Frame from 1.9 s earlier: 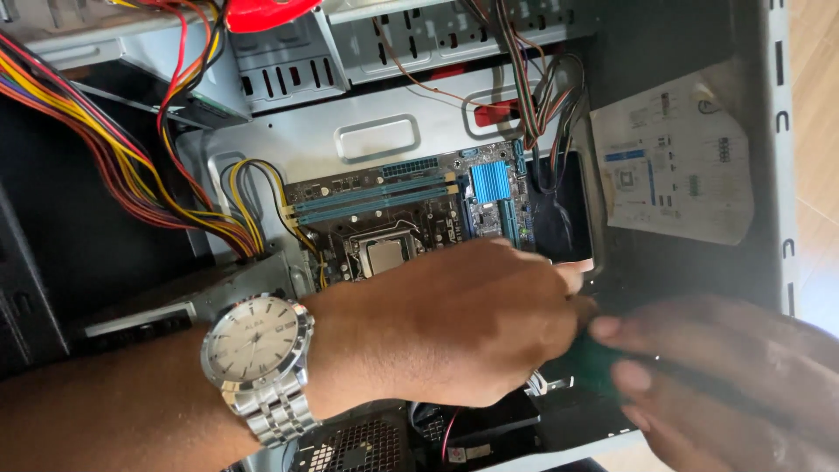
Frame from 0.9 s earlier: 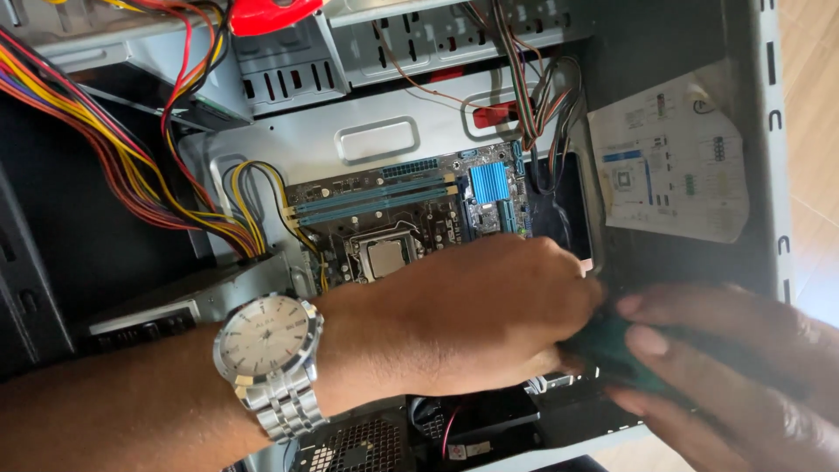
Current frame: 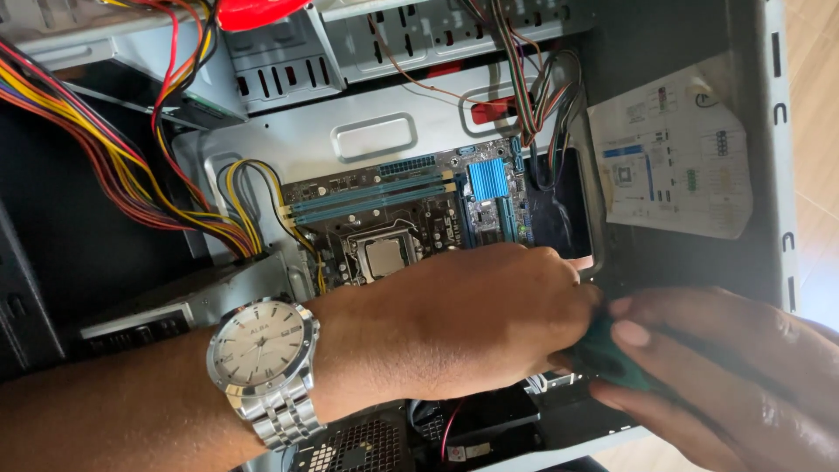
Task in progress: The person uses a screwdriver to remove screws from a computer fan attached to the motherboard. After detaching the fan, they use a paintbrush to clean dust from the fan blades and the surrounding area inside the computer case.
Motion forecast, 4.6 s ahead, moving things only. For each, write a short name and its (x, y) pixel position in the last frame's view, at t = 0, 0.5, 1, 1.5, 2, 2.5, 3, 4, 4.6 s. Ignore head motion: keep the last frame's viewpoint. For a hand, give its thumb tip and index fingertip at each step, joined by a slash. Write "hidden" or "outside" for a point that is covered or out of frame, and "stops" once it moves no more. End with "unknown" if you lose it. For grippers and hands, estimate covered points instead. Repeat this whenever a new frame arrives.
green-handled screwdriver: (598, 349) (599, 351) (603, 354) (606, 354) (604, 360) (599, 357) (604, 352) (641, 253) (628, 151)
left hand: (577, 358)/(540, 358) (576, 371)/(553, 349) (567, 341)/(557, 356) (574, 338)/(552, 353) (545, 339)/(543, 358) (551, 367)/(531, 357) (565, 374)/(553, 365) (613, 302)/(583, 300) (692, 264)/(660, 247)
right hand: (670, 404)/(593, 365) (674, 412)/(598, 369) (674, 414)/(604, 391) (678, 416)/(612, 383) (677, 443)/(608, 381) (645, 403)/(618, 356) (630, 432)/(651, 351) (740, 340)/(762, 259) (587, 348)/(594, 304)

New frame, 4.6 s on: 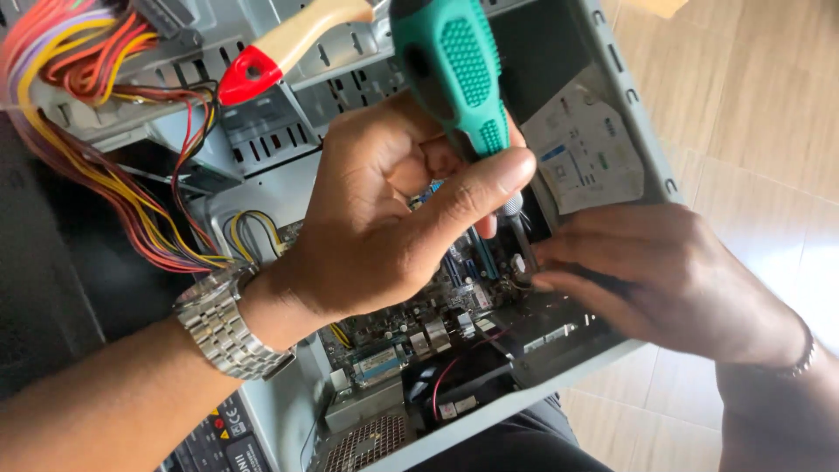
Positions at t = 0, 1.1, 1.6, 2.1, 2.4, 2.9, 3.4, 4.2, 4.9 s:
green-handled screwdriver: (472, 111) (415, 63) (423, 123) (468, 333) (493, 447) outside outside outside outside
open computer case: (354, 216) (354, 216) (354, 216) (354, 216) (337, 181) (364, 241) (331, 216) stops
small silver screw: hidden (705, 238) (635, 170) (615, 149) (615, 149) hidden hidden hidden hidden
left hand: (520, 165)/(518, 170) (477, 112)/(475, 113) (477, 144)/(460, 149) (194, 293)/(202, 256) (302, 378)/(300, 357) outside outside outside/(548, 448) outside
right hand: (537, 293)/(536, 258) (693, 252)/(692, 222) (637, 170)/(625, 171) (691, 216)/(670, 196) (622, 286)/(656, 273) (636, 296)/(657, 275) outside outside outside

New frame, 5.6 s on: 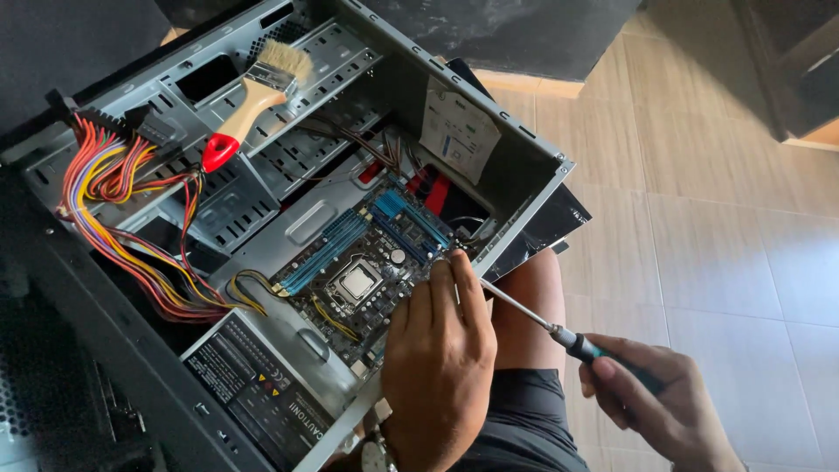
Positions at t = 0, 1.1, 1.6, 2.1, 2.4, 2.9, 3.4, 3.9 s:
green-handled screwdriver: (583, 349) (587, 340) (582, 329) (582, 302) (554, 288) (566, 279) (559, 188) (558, 191)
left hand: (470, 277)/(456, 252) (484, 286)/(489, 276) (490, 277)/(498, 272) (495, 277)/(499, 276) (495, 284)/(500, 291) (527, 325)/(501, 306) (532, 308)/(501, 289) (463, 412)/(438, 340)
right hand: (594, 357)/(571, 345) (597, 353)/(597, 327) (579, 338)/(591, 318) (587, 318)/(564, 299) (524, 309)/(529, 295) (527, 307)/(543, 286) (541, 205)/(561, 198) (533, 204)/(554, 197)

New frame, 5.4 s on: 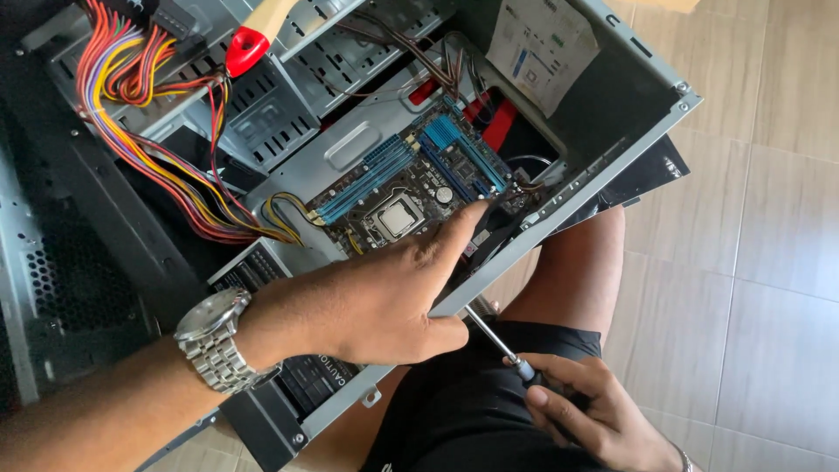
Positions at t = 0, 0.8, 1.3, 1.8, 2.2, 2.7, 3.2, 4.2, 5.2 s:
green-handled screwdriver: (537, 383) (542, 382) (549, 369) (543, 380) (547, 383) (551, 365) (580, 361) (506, 312) (529, 370)
black computer fan: (482, 244) (491, 242) (493, 242) (495, 241) (498, 241) (494, 237) (496, 240) (466, 262) (459, 254)
left hand: (460, 325)/(479, 202) (454, 324)/(490, 213) (453, 320)/(490, 211) (457, 322)/(493, 212) (457, 321)/(497, 208) (457, 319)/(491, 206) (454, 317)/(487, 212) (445, 276)/(423, 263) (458, 262)/(415, 271)
right hand: (530, 388)/(498, 372) (541, 371)/(506, 365) (531, 379)/(534, 342) (544, 390)/(524, 356) (547, 380)/(515, 384) (546, 376)/(530, 345) (557, 354)/(566, 349) (455, 302)/(463, 306) (526, 387)/(503, 358)

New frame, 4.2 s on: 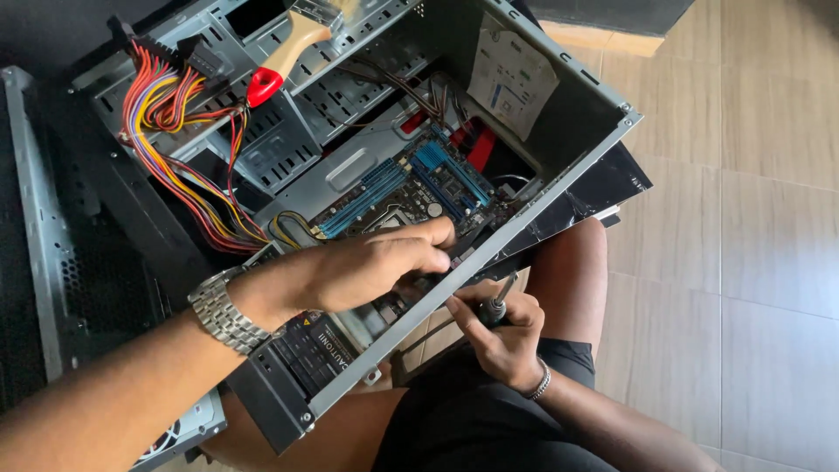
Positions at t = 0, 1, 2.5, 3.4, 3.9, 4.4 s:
green-handled screwdriver: (493, 309) (518, 366) (529, 367) (481, 328) (652, 161) (602, 161)
black computer fan: (452, 256) (447, 251) (454, 248) (454, 235) (436, 180) (306, 115)
left hand: (435, 269)/(415, 257) (447, 259)/(408, 266) (450, 260)/(413, 269) (458, 245)/(457, 271) (411, 165)/(408, 177) (210, 112)/(284, 59)
right hand: (447, 302)/(454, 306) (515, 380)/(494, 358) (503, 371)/(517, 364) (453, 300)/(458, 299) (621, 162)/(627, 168) (584, 167)/(607, 176)

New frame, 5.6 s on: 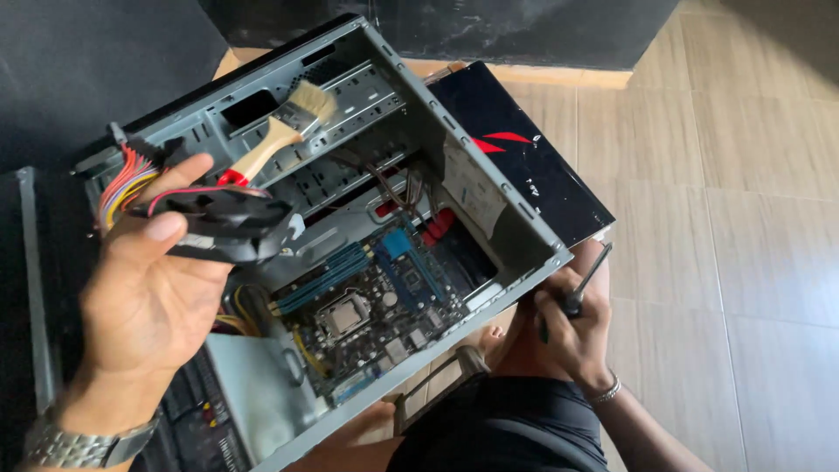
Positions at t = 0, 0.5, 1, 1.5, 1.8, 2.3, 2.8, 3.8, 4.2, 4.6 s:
green-handled screwdriver: (573, 302) (549, 160) hidden hidden hidden hidden hidden hidden hidden hidden
wooden paintbrush with red tip: (279, 135) (279, 135) (279, 135) (284, 132) (292, 97) (306, 151) (323, 131) (325, 161) (338, 172) (346, 163)
black computer fan: (220, 226) (222, 221) (160, 231) (176, 247) (191, 229) (206, 219) (207, 223) (254, 243) (237, 236) (238, 241)
left hand: (166, 220)/(206, 160) (181, 204)/(222, 162) (109, 211)/(181, 155) (117, 209)/(189, 231) (127, 205)/(222, 163) (101, 185)/(210, 171) (120, 183)/(240, 197) (194, 182)/(265, 219) (181, 182)/(249, 219) (185, 181)/(245, 232)
right hand: (545, 291)/(540, 296) (538, 175)/(545, 129) (518, 168)/(514, 168) (324, 138)/(247, 132) (269, 130)/(255, 99) (201, 205)/(208, 191) (244, 210)/(230, 197) (236, 240)/(217, 213) (233, 232)/(244, 225) (238, 253)/(233, 239)

